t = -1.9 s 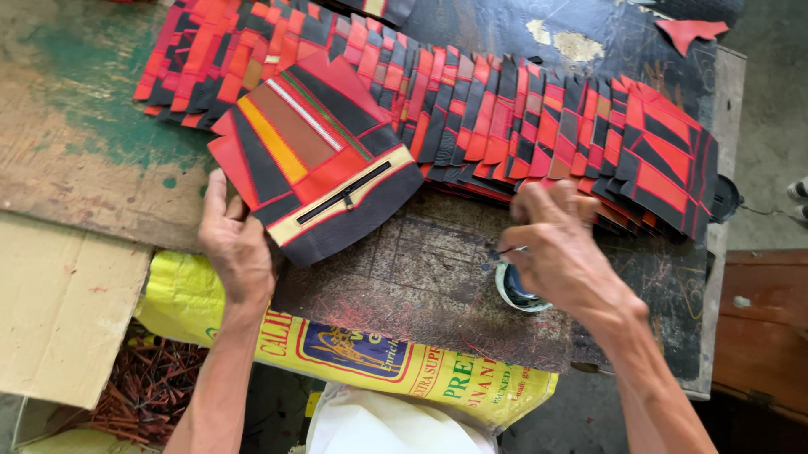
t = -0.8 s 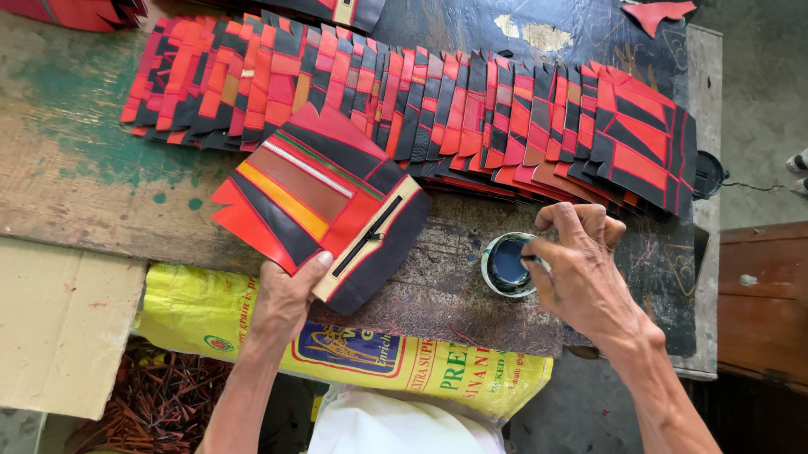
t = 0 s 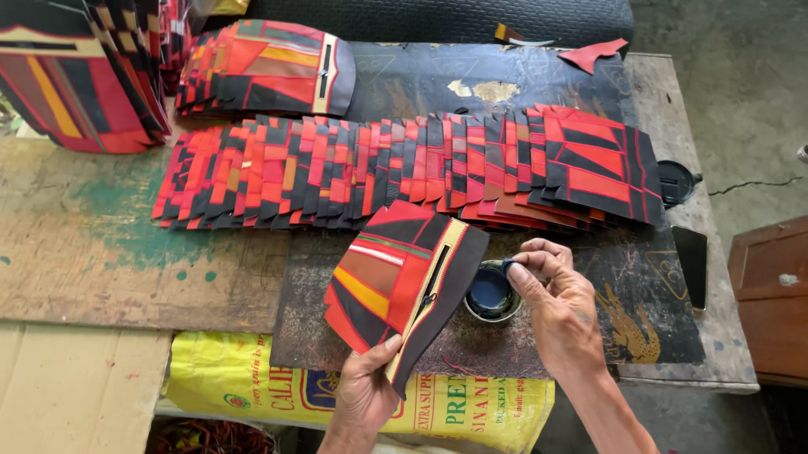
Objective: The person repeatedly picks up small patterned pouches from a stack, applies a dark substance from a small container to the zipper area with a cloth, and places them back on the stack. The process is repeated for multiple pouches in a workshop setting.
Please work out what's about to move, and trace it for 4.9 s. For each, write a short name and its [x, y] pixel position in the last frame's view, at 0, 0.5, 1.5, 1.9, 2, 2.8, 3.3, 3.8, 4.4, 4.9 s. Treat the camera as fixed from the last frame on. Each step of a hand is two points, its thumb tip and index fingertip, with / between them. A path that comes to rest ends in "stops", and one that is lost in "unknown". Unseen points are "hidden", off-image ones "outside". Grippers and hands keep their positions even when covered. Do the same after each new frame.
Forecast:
patchwork pouch panel with white and yellow stripes: [401, 288] [403, 290] [410, 291] [417, 282] [417, 276] [427, 251] [432, 246] stops
small dark applicator cloth: [508, 266] [494, 266] [485, 298] [492, 295] [484, 308] [495, 291] [486, 304] [483, 311] [484, 310] [493, 294]
left hand: [388, 338]/[403, 321] [388, 344]/[402, 323] [399, 345]/[402, 310] [409, 336]/[408, 298] [411, 331]/[409, 293] [429, 306]/[426, 273] [435, 291]/[431, 266] [436, 284]/[435, 265] [438, 287]/[438, 270] [442, 290]/[442, 272]
right hand: [511, 272]/[510, 269] [499, 274]/[501, 270] [496, 302]/[494, 298] [499, 307]/[497, 302] [495, 315]/[492, 309] [505, 299]/[501, 293] [492, 311]/[487, 305] [489, 324]/[485, 317] [494, 313]/[493, 307] [503, 297]/[502, 291]

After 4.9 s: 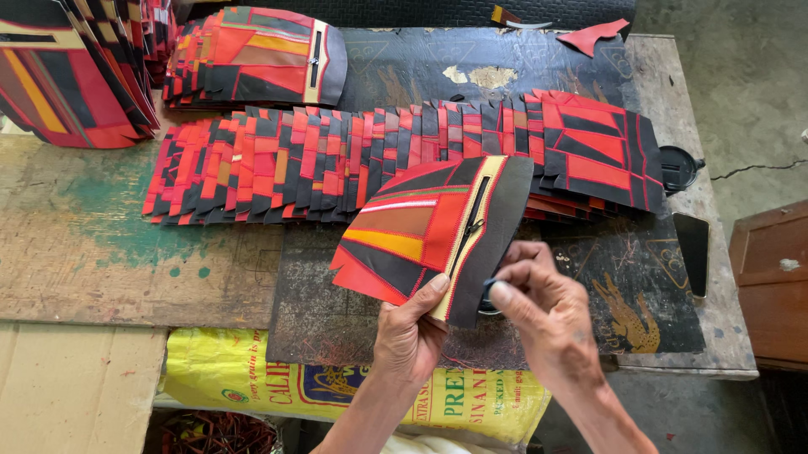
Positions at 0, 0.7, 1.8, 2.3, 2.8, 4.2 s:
patchwork pouch panel with white and yellow stripes: [432, 236] [425, 240] [422, 238] [430, 229] outside [284, 50]
small dark applicator cloth: [490, 286] [513, 278] [490, 307] [467, 344] [522, 301] [527, 301]
left hand: [439, 283]/[439, 264] [426, 290]/[432, 274] [417, 288]/[424, 269] [427, 275]/[428, 252] [303, 32]/[290, 31] [291, 84]/[289, 86]
right hand: [500, 290]/[499, 284] [518, 294]/[518, 286] [503, 310]/[500, 301] [477, 350]/[478, 339] [529, 305]/[531, 300] [532, 288]/[539, 287]

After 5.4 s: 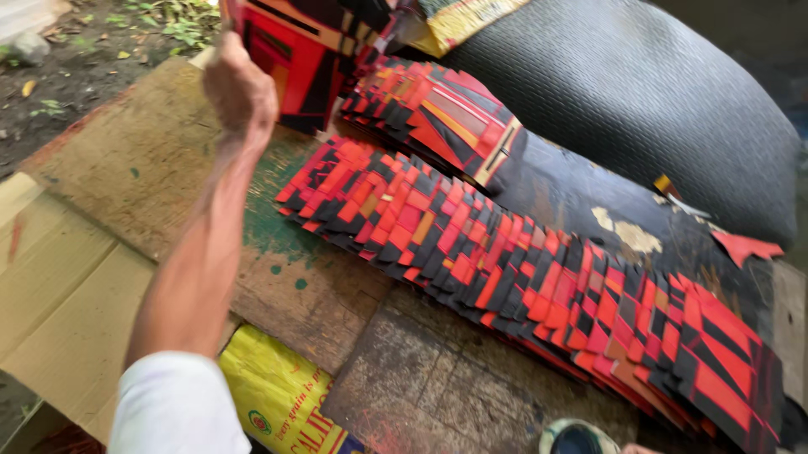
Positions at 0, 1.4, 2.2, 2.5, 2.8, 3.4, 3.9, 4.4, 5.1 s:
patchwork pouch panel with yellow and green stripes: [259, 44] [420, 344] [415, 329] [457, 383] [473, 405] [473, 412] [476, 412] [477, 409] [484, 407]
small dark applicator cloth: hidden outside [579, 451] [604, 447] [624, 443] [634, 440] [633, 445] [626, 451] [628, 452]
left hand: [249, 47]/[248, 34] [398, 375]/[401, 352] [412, 380]/[409, 359] [428, 435]/[438, 394] outside/[455, 406] outside/[454, 412] outside/[454, 413] outside/[453, 410] [450, 453]/[460, 410]

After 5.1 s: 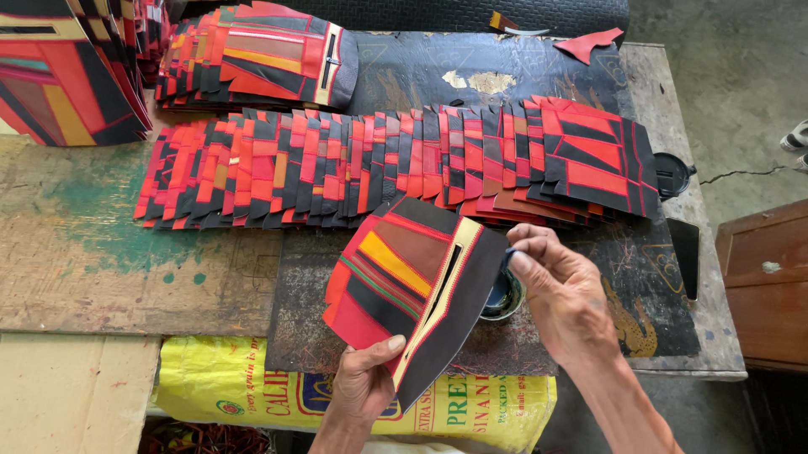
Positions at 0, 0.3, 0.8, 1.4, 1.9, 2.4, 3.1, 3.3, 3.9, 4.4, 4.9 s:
patchwork pouch panel with yellow and green stripes: [414, 290] [412, 288] [413, 285] [415, 269] [423, 259] [422, 258] [422, 234] [425, 232] [418, 224] stops
small dark applicator cloth: [510, 255] [503, 262] [507, 261] [497, 274] [509, 256] [502, 253] [487, 276] [500, 252] [485, 283] [480, 303] [486, 281]
left hand: [396, 339]/[397, 303] [398, 333]/[398, 298] [400, 332]/[397, 296] [404, 319]/[400, 282] [413, 306]/[409, 273] [414, 303]/[410, 272] [423, 293]/[421, 265] [424, 290]/[423, 264] [424, 277]/[427, 267] stops
right hand: [519, 263]/[514, 256] [516, 270]/[508, 261] [516, 269]/[510, 264] [506, 284]/[500, 281] [514, 267]/[509, 265] [509, 263]/[504, 264] [497, 278]/[496, 276] [506, 267]/[501, 265] [486, 296]/[486, 294] [486, 308]/[488, 304] [488, 294]/[489, 296]

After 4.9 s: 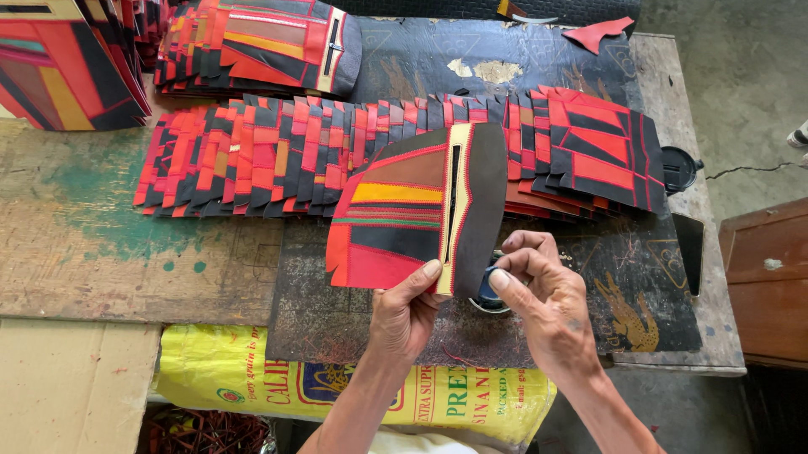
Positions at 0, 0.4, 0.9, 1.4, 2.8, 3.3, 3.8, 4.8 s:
patchwork pouch panel with yellow and green stripes: [419, 212] [417, 213] [421, 221] [437, 275] [295, 34] [302, 46] stops
patchwork pouch panel with yellow and brown wedges: [53, 63] [53, 63] [53, 63] [53, 63] [53, 63] [53, 63] outside [312, 226]
small dark applicator cloth: [490, 274] [479, 297] [488, 277] [540, 247] [530, 289] hidden hidden [494, 272]
left hand: [426, 266]/[428, 257] [425, 265]/[427, 256] [426, 273]/[427, 263] [417, 333]/[418, 285] [307, 64]/[305, 59] [131, 66]/[49, 49] outside [251, 273]/[262, 258]
right hand: [492, 286]/[492, 289] [485, 305]/[487, 303] [492, 287]/[492, 286] [548, 257]/[544, 251] [537, 284]/[541, 284] unknown

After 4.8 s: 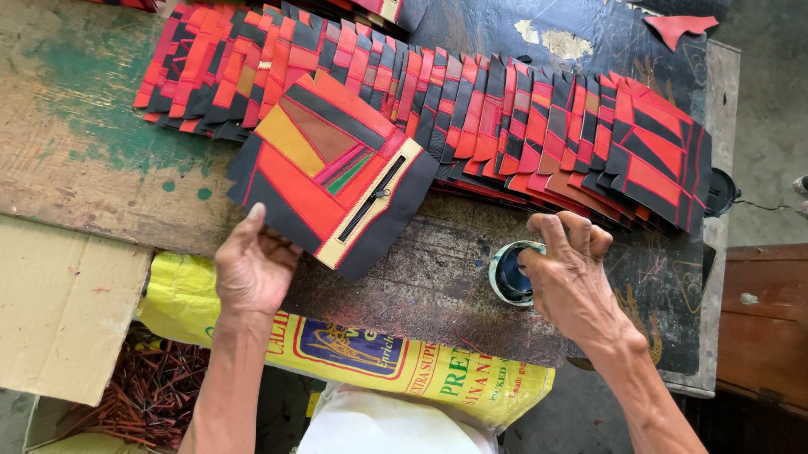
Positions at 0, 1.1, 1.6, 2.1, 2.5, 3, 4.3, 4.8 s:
patchwork pouch panel with yellow and brown wedges: [333, 174] [357, 215] [428, 262] [435, 270] [433, 272] [435, 273] [443, 257] [450, 230]
small dark applicator cloth: [519, 264] [521, 264] [538, 267] [553, 261] [576, 247] [575, 243] [572, 255] [539, 277]
left hand: [261, 213]/[273, 199] [357, 265]/[359, 248] [403, 307]/[413, 272] [407, 311]/[416, 270] [405, 312]/[411, 267] [406, 313]/[416, 272] [411, 298]/[426, 278] [426, 276]/[433, 253]
right hand: [535, 277]/[525, 264] [521, 275]/[526, 266] [544, 281]/[543, 275] [558, 273]/[558, 268] [587, 258]/[588, 254] [582, 258]/[577, 252] [569, 276]/[561, 271] [552, 282]/[548, 277]

